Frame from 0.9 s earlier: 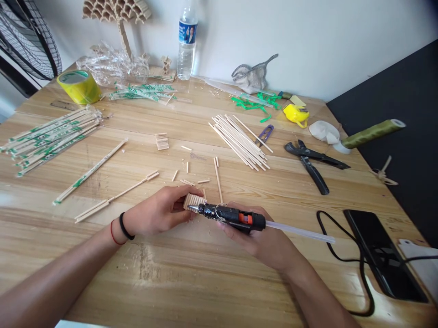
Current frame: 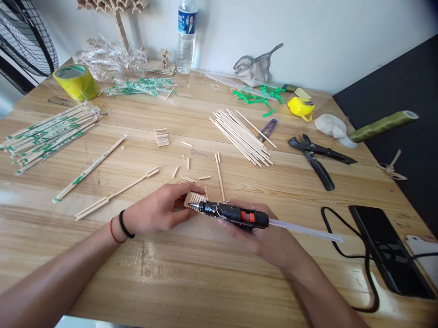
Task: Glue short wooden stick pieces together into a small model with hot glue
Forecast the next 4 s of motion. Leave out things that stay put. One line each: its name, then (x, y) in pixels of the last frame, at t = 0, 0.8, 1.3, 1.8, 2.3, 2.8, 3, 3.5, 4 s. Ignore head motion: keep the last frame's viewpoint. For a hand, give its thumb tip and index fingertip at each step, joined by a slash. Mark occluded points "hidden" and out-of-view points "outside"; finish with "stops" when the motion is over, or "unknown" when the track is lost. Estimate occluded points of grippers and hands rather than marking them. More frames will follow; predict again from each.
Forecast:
black hot glue gun: (234, 215) (227, 211) (224, 208) (228, 206) (239, 203) (248, 202) (248, 202) (250, 201) (249, 194)
small model of glued wooden sticks: (195, 200) (194, 198) (193, 197) (194, 197) (195, 194) stops
left hand: (194, 211)/(207, 199) (196, 211)/(206, 196) (199, 209)/(204, 191) (200, 210)/(205, 191) (202, 208)/(206, 189) (200, 204)/(204, 189) (201, 204)/(205, 189) (204, 203)/(203, 193) (202, 197)/(197, 203)
right hand: (219, 220)/(225, 227) (219, 217)/(220, 222) (219, 217)/(215, 216) (222, 215)/(217, 213) (229, 210)/(224, 215) (236, 209)/(226, 208) (237, 210)/(226, 209) (237, 211)/(234, 218) (237, 199)/(229, 205)

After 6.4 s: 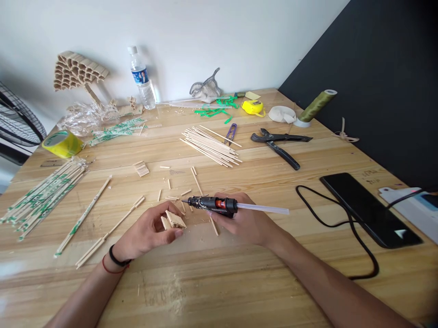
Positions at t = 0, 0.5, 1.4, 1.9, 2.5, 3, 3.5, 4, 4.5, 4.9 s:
small model of glued wooden sticks: (174, 220) (177, 221) (176, 222) (174, 222) (175, 221) (178, 221) (180, 222) (178, 224) (183, 223) (183, 224)
right hand: (208, 210)/(214, 217) (208, 212)/(218, 218) (208, 213)/(214, 220) (208, 213)/(215, 220) (207, 215)/(213, 219) (206, 217)/(212, 224) (207, 215)/(213, 221) (208, 202)/(211, 208) (209, 204)/(215, 211) (208, 204)/(215, 212)

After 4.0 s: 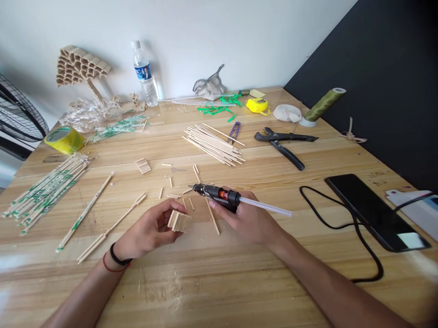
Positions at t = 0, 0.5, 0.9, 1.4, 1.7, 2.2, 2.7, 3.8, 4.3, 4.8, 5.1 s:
black hot glue gun: (218, 196) (218, 197) (218, 198) (217, 199) (217, 200) (218, 199) (224, 191) (222, 183) stops
small model of glued wooden sticks: (179, 221) (184, 221) (184, 222) (181, 217) (182, 213) (182, 214) (189, 222) (194, 239) stops
left hand: (184, 233)/(184, 215) (185, 233)/(182, 216) (183, 232)/(185, 212) (183, 230)/(175, 215) (181, 224)/(176, 218) (183, 224)/(179, 214) (188, 233)/(187, 218) (186, 213)/(179, 208) (186, 210)/(187, 206) (180, 210)/(182, 199) (186, 207)/(187, 204)
right hand: (210, 201)/(213, 207) (211, 202)/(217, 209) (210, 203)/(217, 210) (209, 203)/(219, 213) (209, 204)/(217, 213) (209, 204)/(217, 212) (213, 195)/(224, 199) (215, 191)/(222, 193) (215, 191)/(225, 194) (215, 191)/(223, 193) (214, 191)/(222, 192)

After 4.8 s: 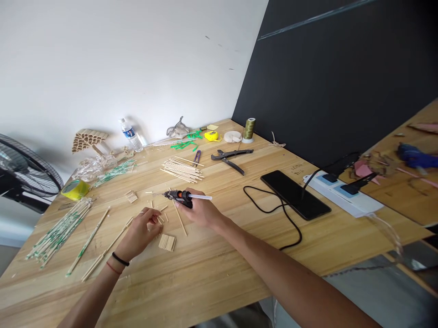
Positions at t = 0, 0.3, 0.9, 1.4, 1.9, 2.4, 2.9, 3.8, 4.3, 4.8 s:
black hot glue gun: (181, 197) (181, 198) (183, 194) (184, 194) (184, 195) (186, 195) (185, 204) (182, 215) stops
left hand: (160, 224)/(162, 215) (163, 220)/(165, 218) (166, 221)/(168, 217) (161, 222)/(164, 218) (163, 224)/(166, 223) (154, 218)/(153, 215) (148, 216)/(150, 215) (149, 221)/(150, 218) stops
right hand: (178, 203)/(183, 203) (178, 203)/(183, 203) (180, 199)/(183, 199) (179, 200)/(182, 200) (178, 201)/(181, 204) (177, 203)/(181, 208) (175, 212)/(182, 220) (170, 225)/(169, 229) (171, 225)/(166, 227) (171, 224)/(169, 229)

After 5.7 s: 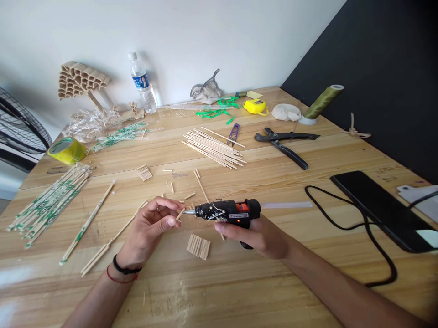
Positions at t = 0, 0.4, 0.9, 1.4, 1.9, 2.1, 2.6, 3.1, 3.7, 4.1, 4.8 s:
black hot glue gun: (229, 212) (230, 210) (231, 208) (229, 211) (228, 198) (222, 199) (200, 204) (216, 185) (224, 206) stops
short wooden stick piece: (181, 214) (180, 213) (180, 212) (179, 210) (180, 208) (174, 206) (150, 193) (160, 199) (186, 218) stops
short wooden stick piece: (193, 207) (193, 207) (193, 207) (193, 207) (193, 207) (193, 207) (193, 207) (194, 199) (189, 217) stops
left hand: (176, 218)/(176, 210) (176, 217)/(176, 209) (174, 217)/(176, 206) (174, 214)/(174, 205) (178, 212)/(174, 205) (172, 209)/(170, 202) (146, 194)/(145, 190) (158, 205)/(154, 196) (182, 226)/(177, 218) (184, 228)/(179, 218) (184, 228)/(181, 220)
right hand: (213, 225)/(225, 238) (214, 223)/(229, 234) (215, 221)/(227, 230) (215, 224)/(225, 233) (213, 208)/(216, 204) (207, 210)/(211, 204) (191, 218)/(194, 210) (191, 204)/(197, 193) (189, 225)/(192, 208) (189, 222)/(195, 210) (188, 223)/(196, 208)

